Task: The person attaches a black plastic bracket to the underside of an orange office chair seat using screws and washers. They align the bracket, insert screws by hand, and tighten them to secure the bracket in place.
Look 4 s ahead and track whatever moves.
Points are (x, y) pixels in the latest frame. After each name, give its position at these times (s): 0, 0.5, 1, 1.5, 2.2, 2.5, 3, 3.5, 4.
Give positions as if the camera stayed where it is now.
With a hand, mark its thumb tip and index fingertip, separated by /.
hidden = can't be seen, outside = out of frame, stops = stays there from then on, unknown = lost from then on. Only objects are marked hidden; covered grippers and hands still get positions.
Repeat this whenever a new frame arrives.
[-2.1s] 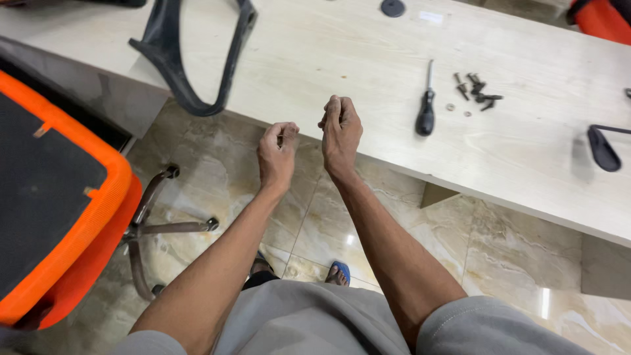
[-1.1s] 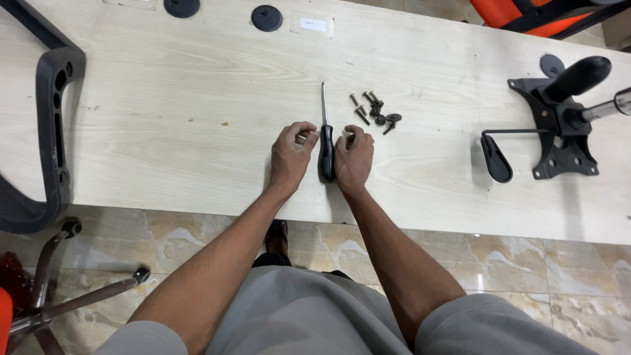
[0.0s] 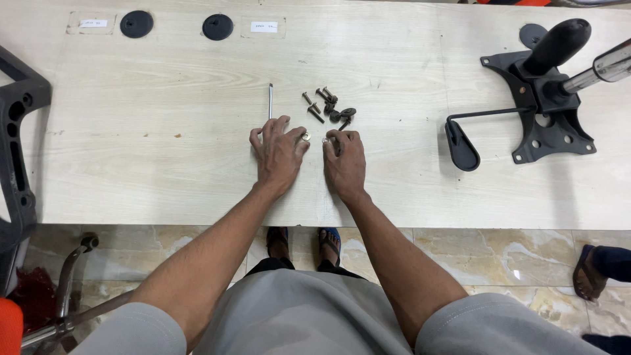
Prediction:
silver washer: (307, 136) (306, 139) (274, 138) hidden hidden hidden hidden hidden hidden
dark metal screw: (315, 114) (315, 114) (317, 120) (330, 116) (265, 141) hidden hidden hidden hidden
left hand: (308, 148)/(303, 134) (307, 141)/(302, 138) (292, 129)/(292, 128) (282, 119)/(278, 117) (258, 129)/(269, 140) (256, 138)/(272, 156) (223, 169)/(241, 174) (106, 233)/(119, 221) (85, 234)/(81, 231)
right hand: (325, 142)/(329, 137) (323, 140)/(326, 137) (320, 126)/(326, 125) (326, 125)/(324, 123) (293, 134)/(289, 135) (319, 167)/(321, 149) (290, 172)/(293, 153) (160, 227)/(160, 213) (102, 184)/(131, 165)

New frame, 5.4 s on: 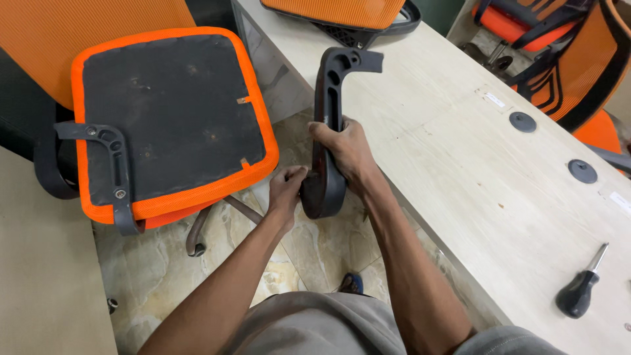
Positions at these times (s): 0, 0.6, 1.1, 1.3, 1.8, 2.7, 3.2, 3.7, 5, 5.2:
black plastic armrest bracket: (330, 123) (293, 126) (300, 93) (286, 90) (273, 99) (268, 112) (273, 108) (262, 108) (261, 102) (257, 97)
left hand: (304, 167)/(307, 169) (290, 180)/(295, 179) (282, 151)/(281, 155) (267, 133)/(271, 139) (262, 133)/(271, 141) (255, 122)/(258, 132) (275, 115)/(265, 124) (256, 115)/(251, 125) (226, 132)/(235, 149) (225, 133)/(232, 150)
right hand: (312, 127)/(320, 136) (274, 129)/(286, 134) (286, 103)/(303, 102) (276, 102)/(291, 101) (265, 118)/(282, 100) (274, 121)/(282, 115) (287, 130)/(278, 147) (285, 126)/(284, 140) (286, 139)/(277, 143) (288, 135)/(278, 140)

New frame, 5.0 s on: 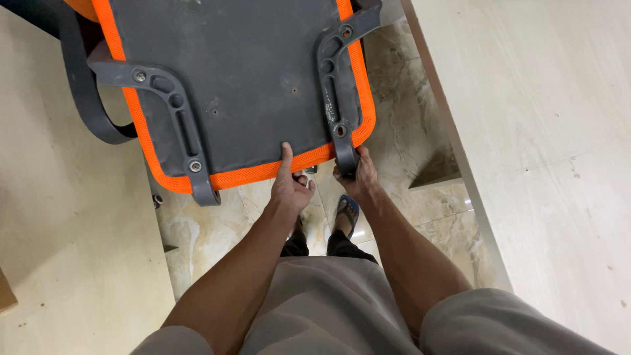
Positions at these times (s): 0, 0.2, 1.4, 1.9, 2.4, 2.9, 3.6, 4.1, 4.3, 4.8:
black plastic armrest bracket: (330, 84) (326, 77) (330, 76) (325, 79) (321, 76) (325, 77) (330, 73) (330, 74) (330, 76) (341, 92)
left hand: (286, 144)/(294, 161) (283, 145)/(291, 159) (286, 141)/(293, 163) (287, 142)/(294, 161) (283, 139)/(288, 167) (287, 142)/(291, 159) (288, 144)/(293, 162) (286, 145)/(292, 161) (288, 145)/(293, 160) (297, 161)/(299, 176)
right hand: (359, 143)/(346, 148) (362, 139)/(348, 145) (329, 154)/(353, 133) (320, 158)/(344, 138) (321, 156)/(345, 131) (362, 137)/(375, 134) (324, 136)/(383, 111) (326, 136)/(379, 110) (326, 137)/(380, 110) (357, 140)/(386, 128)

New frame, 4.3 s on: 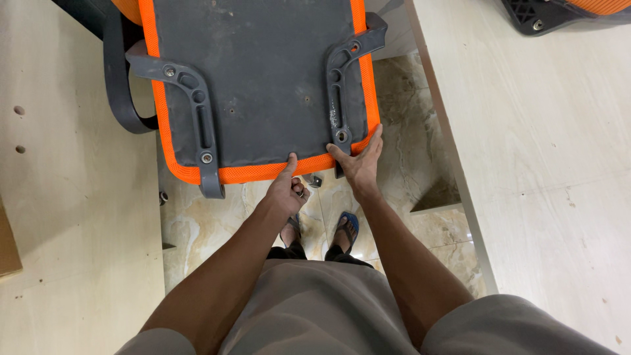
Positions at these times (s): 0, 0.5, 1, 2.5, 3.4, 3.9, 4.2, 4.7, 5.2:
black plastic armrest bracket: (335, 91) (347, 107) (350, 112) (378, 118) stops
dark metal screw: hidden hidden hidden hidden hidden (312, 149) (318, 146) (331, 147) (336, 150)
left hand: (292, 154)/(296, 168) (300, 169)/(301, 184) (307, 177)/(315, 193) (309, 145)/(314, 145) (328, 143)/(336, 144) (298, 129)/(309, 143) (298, 129)/(310, 145) (315, 123)/(329, 142) (325, 119)/(335, 141)
right hand: (328, 147)/(381, 126) (358, 151)/(387, 143) (369, 151)/(389, 151) (346, 147)/(349, 143) (337, 146)/(340, 143) (353, 147)/(349, 148) (343, 151)/(338, 152) (343, 149)/(338, 150) (347, 149)/(343, 153)

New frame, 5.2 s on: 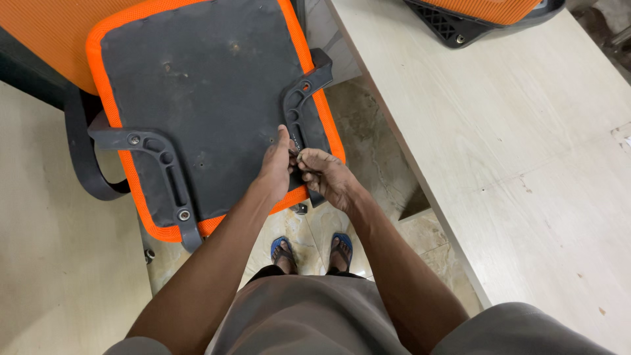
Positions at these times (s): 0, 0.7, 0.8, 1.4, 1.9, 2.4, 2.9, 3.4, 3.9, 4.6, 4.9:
black plastic armrest bracket: (293, 118) (293, 118) (293, 118) (293, 118) (293, 118) (293, 118) (293, 118) (293, 118) (228, 97) (224, 101) (224, 107)
silver washer: hidden hidden hidden hidden hidden hidden (325, 146) (339, 150) (327, 146) hidden hidden
dark metal screw: (295, 156) hidden hidden hidden hidden hidden (318, 142) (332, 148) (322, 143) (291, 154) (289, 154)
left hand: (280, 128)/(294, 147) (298, 129)/(308, 137) (297, 134)/(311, 133) (311, 141)/(313, 145) (315, 144)/(313, 144) (315, 144)/(314, 143) (310, 156)/(317, 153) (279, 174)/(272, 187) (290, 162)/(284, 170) stops
right hand: (304, 153)/(301, 158) (307, 146)/(301, 147) (309, 145)/(305, 143) (316, 146)/(320, 138) (319, 144)/(312, 144) (321, 143)/(316, 143) (329, 140)/(325, 142) (344, 148)/(339, 148) (332, 142)/(323, 143) (296, 151)/(296, 155) (293, 151)/(294, 155)

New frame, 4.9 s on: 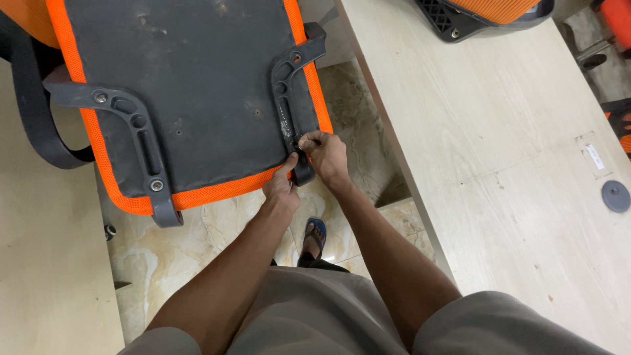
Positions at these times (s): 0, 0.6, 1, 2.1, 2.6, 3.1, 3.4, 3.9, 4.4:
right hand: (302, 141)/(303, 145) (296, 141)/(299, 140) (298, 138)/(300, 137) (299, 148)/(298, 143) (292, 148)/(310, 142) (290, 147)/(304, 149) (292, 143)/(304, 138) (297, 151)/(300, 150) (294, 151)/(297, 148)

